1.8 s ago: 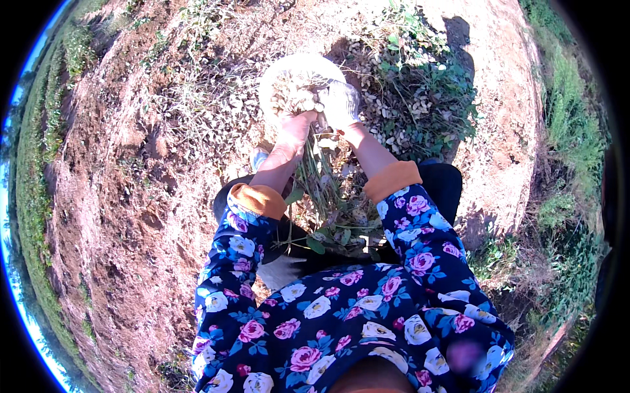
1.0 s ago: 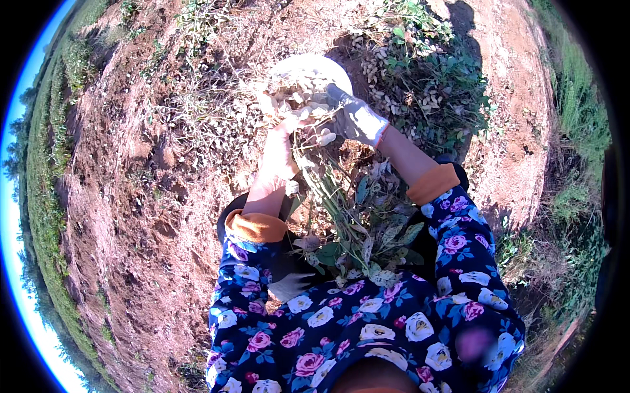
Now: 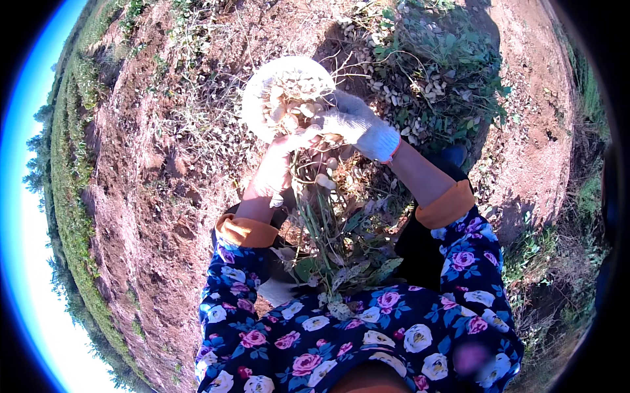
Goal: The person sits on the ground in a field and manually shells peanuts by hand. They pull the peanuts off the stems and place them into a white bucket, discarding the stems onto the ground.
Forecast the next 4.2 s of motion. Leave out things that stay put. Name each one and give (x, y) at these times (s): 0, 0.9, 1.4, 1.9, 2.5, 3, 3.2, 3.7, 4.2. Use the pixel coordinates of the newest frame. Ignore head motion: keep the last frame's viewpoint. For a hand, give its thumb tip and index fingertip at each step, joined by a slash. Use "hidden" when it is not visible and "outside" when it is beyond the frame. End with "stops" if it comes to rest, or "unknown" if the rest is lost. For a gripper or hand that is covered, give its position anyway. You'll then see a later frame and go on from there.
bunch of uprooted peanut plants: (317, 192) (316, 188) (300, 188) (308, 185) (305, 190) (286, 178) (293, 177) (287, 178) (303, 177)
left hand: (309, 132)/(321, 126) (297, 131)/(303, 135) (261, 130)/(280, 121) (268, 124)/(281, 118) (263, 127)/(275, 128) (275, 126)/(276, 120) (285, 130)/(283, 119) (270, 132)/(269, 122) (300, 137)/(290, 130)
right hand: (321, 116)/(311, 106) (303, 114)/(310, 102) (302, 98)/(290, 108) (299, 138)/(294, 130) (306, 130)/(301, 143) (314, 205)/(305, 191) (309, 143)/(305, 130) (302, 182)/(297, 164) (291, 128)/(307, 116)

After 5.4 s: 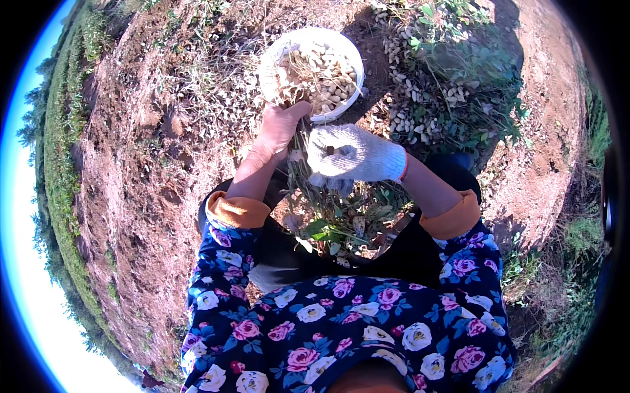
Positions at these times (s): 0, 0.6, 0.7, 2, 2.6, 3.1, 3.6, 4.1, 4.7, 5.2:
bunch of uprooted peanut plants: (307, 169) (319, 167) stops
left hand: (308, 106)/(309, 103) (324, 106)/(330, 99) (323, 110)/(325, 107) (336, 122)/(339, 109) (320, 121)/(320, 114) (321, 123)/(314, 108) (327, 127)/(327, 111) (329, 127)/(334, 115) (324, 131)/(328, 127) (317, 114)/(323, 108)
right hand: (320, 163)/(318, 154) (318, 115)/(333, 101) (348, 82)/(352, 76) (333, 79)/(334, 68) (329, 78)/(331, 63) (323, 105)/(325, 86) (344, 65)/(338, 52) (344, 102)/(327, 80) (337, 84)/(330, 65) (349, 101)/(329, 83)

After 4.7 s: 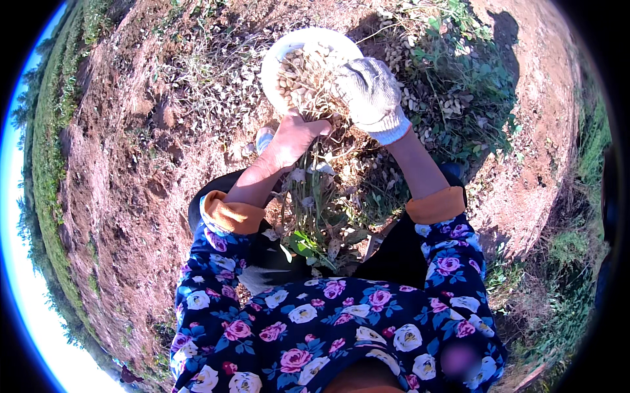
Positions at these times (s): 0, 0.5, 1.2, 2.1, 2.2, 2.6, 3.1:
bunch of uprooted peanut plants: (315, 167) (316, 165) (366, 146) (390, 163) (392, 164) (388, 173) (389, 169)
left hand: (324, 133)/(328, 129) (322, 115)/(327, 110) (339, 91)/(348, 85) (392, 113)/(392, 109) (394, 113)/(393, 110) (401, 139)/(402, 141) (390, 92)/(387, 87)
right hand: (343, 88)/(339, 68) (351, 105)/(334, 86) (381, 117)/(382, 102) (431, 88)/(411, 97) (428, 86)/(409, 92) (497, 78)/(477, 64) (411, 161)/(407, 150)

